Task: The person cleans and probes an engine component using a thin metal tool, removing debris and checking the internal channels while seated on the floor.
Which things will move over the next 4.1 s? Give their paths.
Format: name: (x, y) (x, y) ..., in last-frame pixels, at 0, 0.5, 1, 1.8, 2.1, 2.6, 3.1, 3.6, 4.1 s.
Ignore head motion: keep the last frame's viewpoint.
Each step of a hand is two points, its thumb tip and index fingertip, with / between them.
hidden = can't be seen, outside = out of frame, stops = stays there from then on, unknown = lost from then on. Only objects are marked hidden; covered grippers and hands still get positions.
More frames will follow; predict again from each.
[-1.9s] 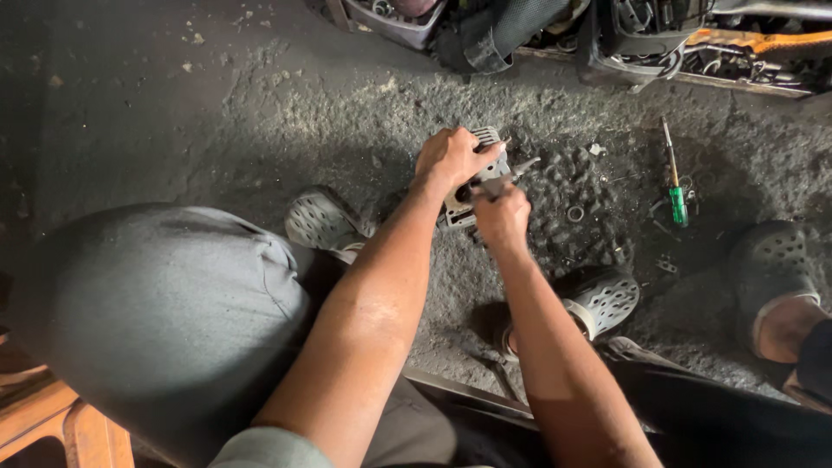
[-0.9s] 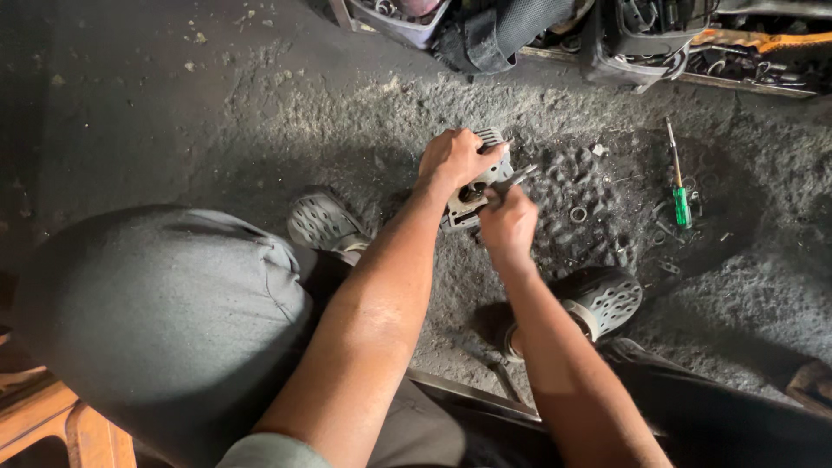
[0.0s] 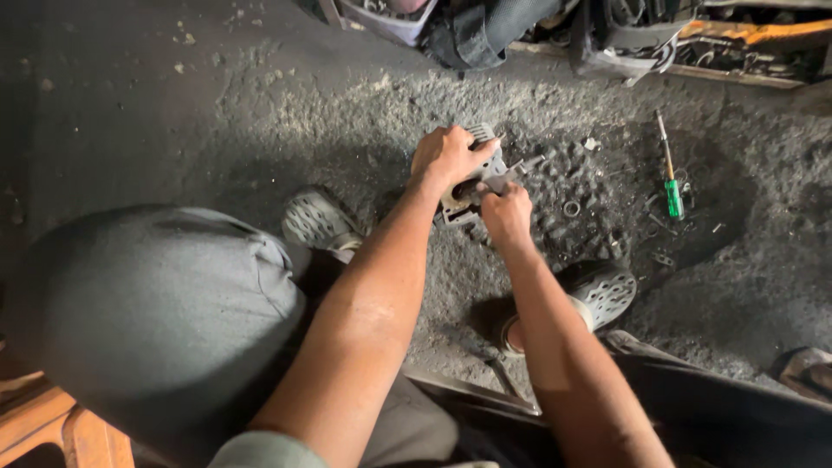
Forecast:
finned metal cylinder head: (468, 173) (470, 176) (473, 175) (472, 174) (476, 172) (473, 173) (473, 172) (479, 186) (478, 192)
flat metal scraper: (498, 181) (472, 204) (468, 201) (468, 196) (469, 197) (479, 200) (484, 195) (483, 208) (483, 221)
left hand: (498, 145)/(472, 154) (490, 141)/(466, 151) (496, 149)/(472, 155) (496, 145)/(470, 153) (498, 149)/(468, 163) (501, 146)/(472, 154) (501, 145)/(471, 158) (490, 135)/(460, 155) (473, 138)/(447, 159)
right hand: (477, 189)/(488, 193) (480, 213)/(466, 201) (464, 194)/(467, 218) (467, 190)/(468, 207) (472, 190)/(466, 206) (476, 199)/(483, 209) (473, 198)/(484, 206) (492, 228)/(488, 228) (482, 242)/(489, 223)

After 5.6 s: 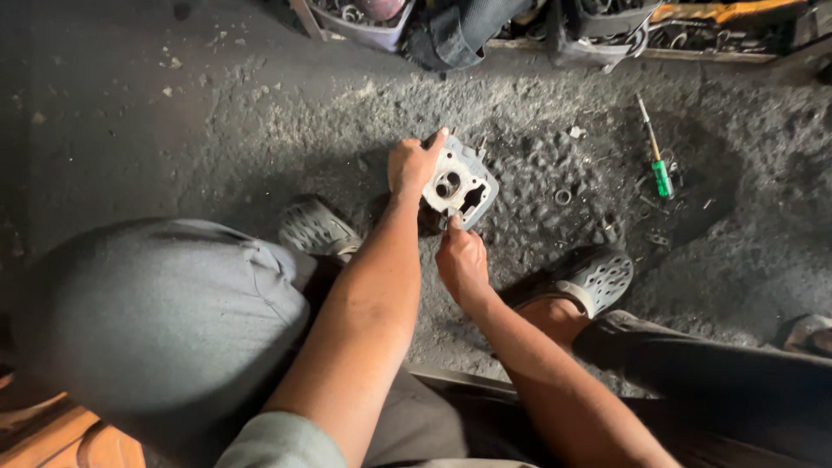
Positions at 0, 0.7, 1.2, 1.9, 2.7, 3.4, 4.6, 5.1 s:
finned metal cylinder head: (456, 183) (452, 187) (456, 188) (459, 184) (488, 172) (497, 167) stops
flat metal scraper: (452, 217) (464, 218) (477, 215) (457, 207) (540, 206) (524, 148) (534, 179) (525, 182)
left hand: (445, 136)/(421, 157) (443, 136)/(421, 159) (442, 135)/(422, 158) (447, 134)/(424, 157) (447, 120)/(436, 166) (480, 123)/(471, 114) (521, 149)/(478, 108) (521, 150)/(480, 111)
right hand: (449, 233)/(449, 234) (461, 231)/(453, 242) (470, 225)/(465, 236) (456, 217)/(457, 214) (533, 198)/(513, 198) (519, 156)/(521, 142) (522, 176)/(519, 180) (510, 184)/(514, 184)

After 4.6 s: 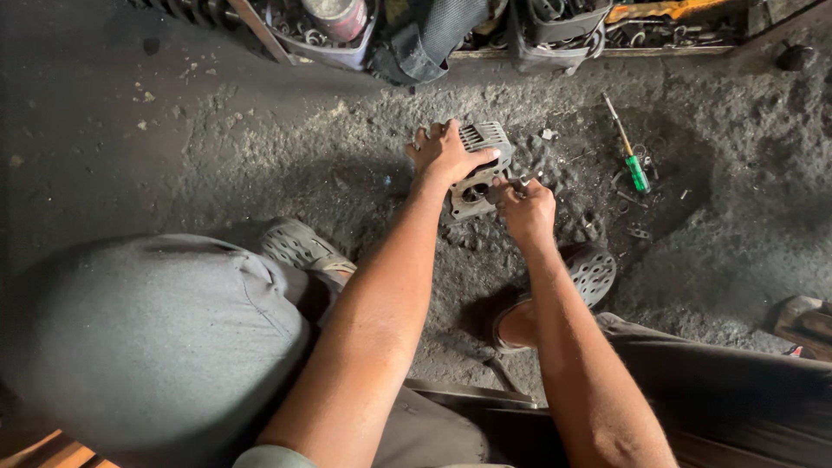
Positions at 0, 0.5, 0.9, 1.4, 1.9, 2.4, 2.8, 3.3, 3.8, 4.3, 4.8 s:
flat metal scraper: (511, 185) (503, 188) (504, 193) (503, 202) (495, 195) (489, 194) (494, 195) (494, 192) (494, 194) (501, 190) (495, 188)
right hand: (498, 183)/(497, 187) (488, 191)/(493, 191) (488, 194)/(491, 196) (486, 197)/(485, 199) (480, 191)/(481, 194) (479, 198)/(481, 193) (477, 197)/(482, 197) (475, 193)/(477, 195) (480, 195)/(480, 197) stops

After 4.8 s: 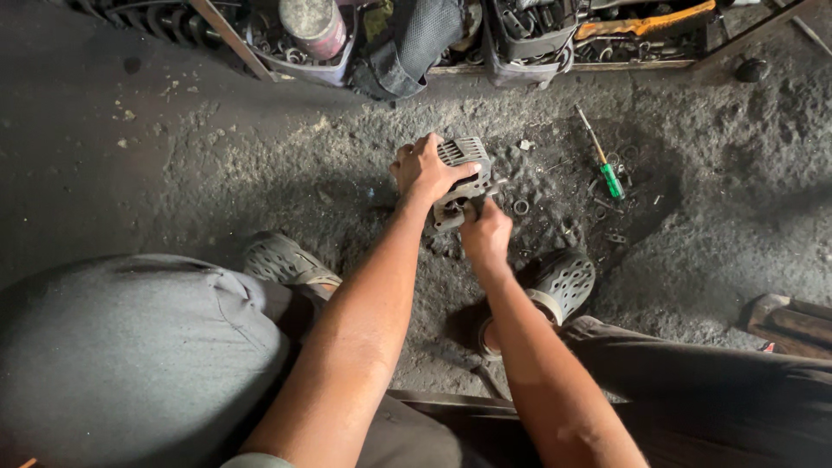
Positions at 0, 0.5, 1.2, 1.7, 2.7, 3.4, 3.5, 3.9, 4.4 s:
flat metal scraper: (480, 200) (477, 206) (478, 212) (478, 207) (492, 233) stops
green-handled screwdriver: (602, 155) (602, 155) (602, 155) (602, 155) (602, 155) (597, 145) (606, 130) (490, 257) (506, 261)
right hand: (467, 205)/(470, 204) (462, 210)/(467, 211) (462, 210)/(461, 215) (463, 206)/(464, 210) (505, 239)/(529, 237) (593, 154)/(596, 149) (597, 149)/(604, 143) (471, 234)/(477, 237) (494, 235)/(492, 220)

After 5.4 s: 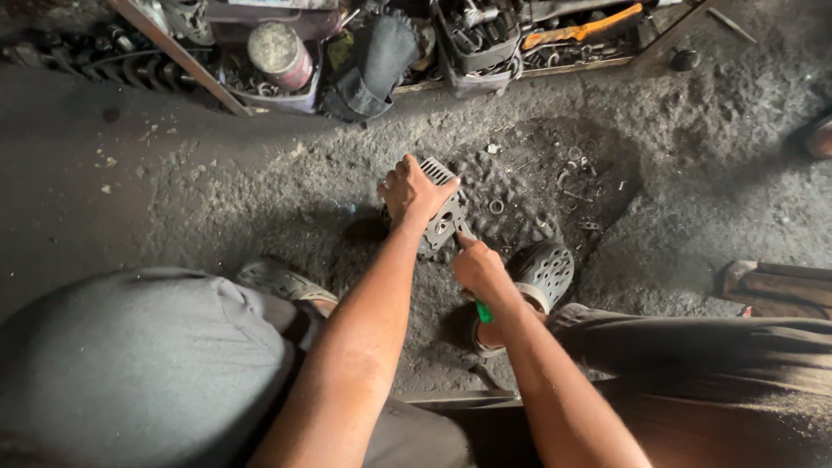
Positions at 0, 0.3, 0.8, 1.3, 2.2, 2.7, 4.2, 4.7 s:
green-handled screwdriver: (472, 276) (477, 273) (477, 260) (475, 253) (463, 275) (475, 256) (458, 262) (455, 278)
left hand: (457, 184)/(410, 158) (458, 183)/(415, 154) (458, 180)/(418, 154) (455, 179)/(418, 155) (453, 176)/(415, 152) (454, 178)/(416, 154) (466, 204)/(458, 162) (465, 204)/(457, 162)
right hand: (463, 254)/(458, 234) (465, 250)/(460, 229) (475, 266)/(472, 252) (458, 240)/(455, 229) (456, 246)/(451, 231) (462, 248)/(458, 236) (452, 255)/(441, 239) (444, 255)/(433, 243)

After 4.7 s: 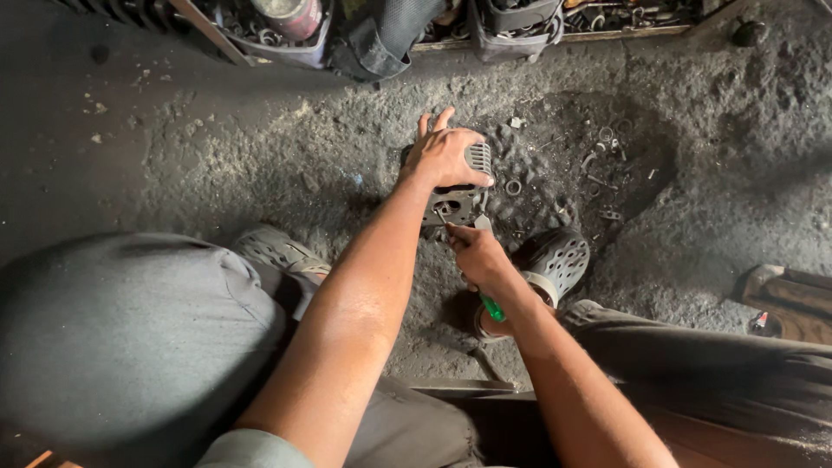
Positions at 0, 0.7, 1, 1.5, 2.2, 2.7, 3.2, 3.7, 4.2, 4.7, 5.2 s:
green-handled screwdriver: (473, 270) (469, 272) (480, 253) (473, 259) (468, 269) (471, 268) (469, 271) (467, 271) (487, 261) (491, 259) (476, 267)
right hand: (460, 243)/(449, 230) (455, 242)/(444, 235) (468, 236)/(460, 227) (464, 242)/(455, 227) (458, 241)/(450, 227) (459, 238)/(449, 225) (451, 239)/(444, 229) (452, 237)/(445, 230) (465, 244)/(458, 224) (466, 236)/(462, 230) (451, 242)/(453, 247)

